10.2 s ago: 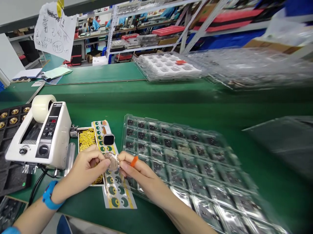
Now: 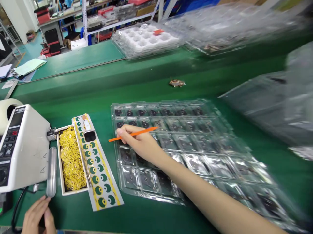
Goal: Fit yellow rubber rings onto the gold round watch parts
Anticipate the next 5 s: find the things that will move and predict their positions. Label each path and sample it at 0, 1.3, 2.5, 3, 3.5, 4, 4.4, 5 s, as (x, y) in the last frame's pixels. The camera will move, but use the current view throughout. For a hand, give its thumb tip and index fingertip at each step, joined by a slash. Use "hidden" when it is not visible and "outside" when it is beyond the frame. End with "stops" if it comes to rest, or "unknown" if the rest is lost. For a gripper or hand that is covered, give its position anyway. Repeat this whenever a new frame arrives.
orange plastic stick: (133, 134) (275, 136) hidden hidden hidden (113, 154) (101, 159) (101, 165)
gold round watch case: hidden hidden hidden outside (26, 205) (78, 159) (64, 153) (69, 153)
black round watch dial: hidden hidden hidden hidden hidden (85, 158) (91, 157) (88, 159)
yellow rubber ring: hidden hidden hidden hidden (25, 203) (76, 158) (64, 152) (69, 153)
right hand: (117, 129)/(126, 142) (227, 146)/(224, 147) unknown

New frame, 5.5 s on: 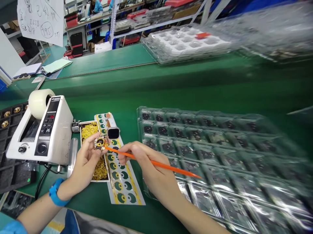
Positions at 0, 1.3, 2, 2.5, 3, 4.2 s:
orange plastic stick: (152, 162) (151, 163) (182, 164) (162, 163) (152, 190) (116, 160)
gold round watch case: (101, 143) (108, 150) (104, 153) (102, 156) (102, 158) (109, 155)
yellow rubber ring: (100, 143) (107, 150) (104, 152) hidden hidden hidden
left hand: (101, 149)/(101, 135) (110, 154)/(110, 137) (111, 157)/(108, 143) (112, 158)/(109, 150) (108, 159)/(108, 155) (109, 162)/(112, 144)
right hand: (130, 144)/(119, 157) (121, 151)/(116, 154) (158, 147)/(137, 150) (145, 148)/(124, 148) (128, 166)/(116, 168) (117, 152)/(115, 158)

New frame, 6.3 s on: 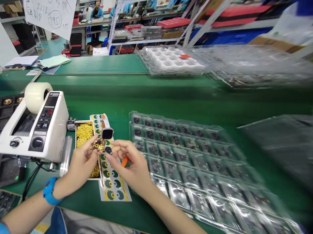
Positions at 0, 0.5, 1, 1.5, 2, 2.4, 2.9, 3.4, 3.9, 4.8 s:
orange plastic stick: (125, 161) (118, 158) (104, 164) (115, 160) (111, 154) (116, 155) (132, 145) (126, 147) (115, 151) (117, 162)
gold round watch case: (99, 145) (101, 145) (84, 133) (86, 134) (87, 136) (87, 137) (102, 147) (104, 149) (102, 150) (101, 149)
left hand: (98, 151)/(99, 136) (97, 153)/(105, 138) (85, 138)/(85, 124) (86, 135)/(87, 125) (91, 142)/(88, 127) (92, 143)/(89, 127) (105, 158)/(105, 139) (106, 159)/(110, 140) (106, 154)/(109, 143) (99, 150)/(100, 152)
right hand: (109, 154)/(108, 149) (102, 154)/(101, 159) (102, 158)/(94, 163) (119, 156)/(111, 157) (115, 152)/(112, 154) (115, 151)/(114, 155) (111, 148)/(111, 154) (110, 148)/(109, 154) (109, 149)/(107, 155) (109, 152)/(107, 150)

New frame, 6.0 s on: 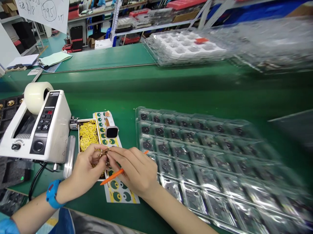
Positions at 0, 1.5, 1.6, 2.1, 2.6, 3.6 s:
orange plastic stick: (120, 172) (129, 160) (128, 155) (139, 162) (136, 158) (133, 149)
gold round watch case: (102, 153) (100, 149) (104, 154) (106, 153) (112, 158) (117, 159)
left hand: (107, 157)/(108, 152) (103, 151)/(105, 154) (100, 153)/(108, 150) (30, 174)/(49, 169) (36, 173)/(40, 186) (111, 154)/(101, 167)
right hand: (112, 155)/(107, 155) (109, 149)/(117, 168) (108, 151)/(113, 169) (112, 159)/(107, 163) (119, 162)/(117, 168) (129, 157)/(126, 168)

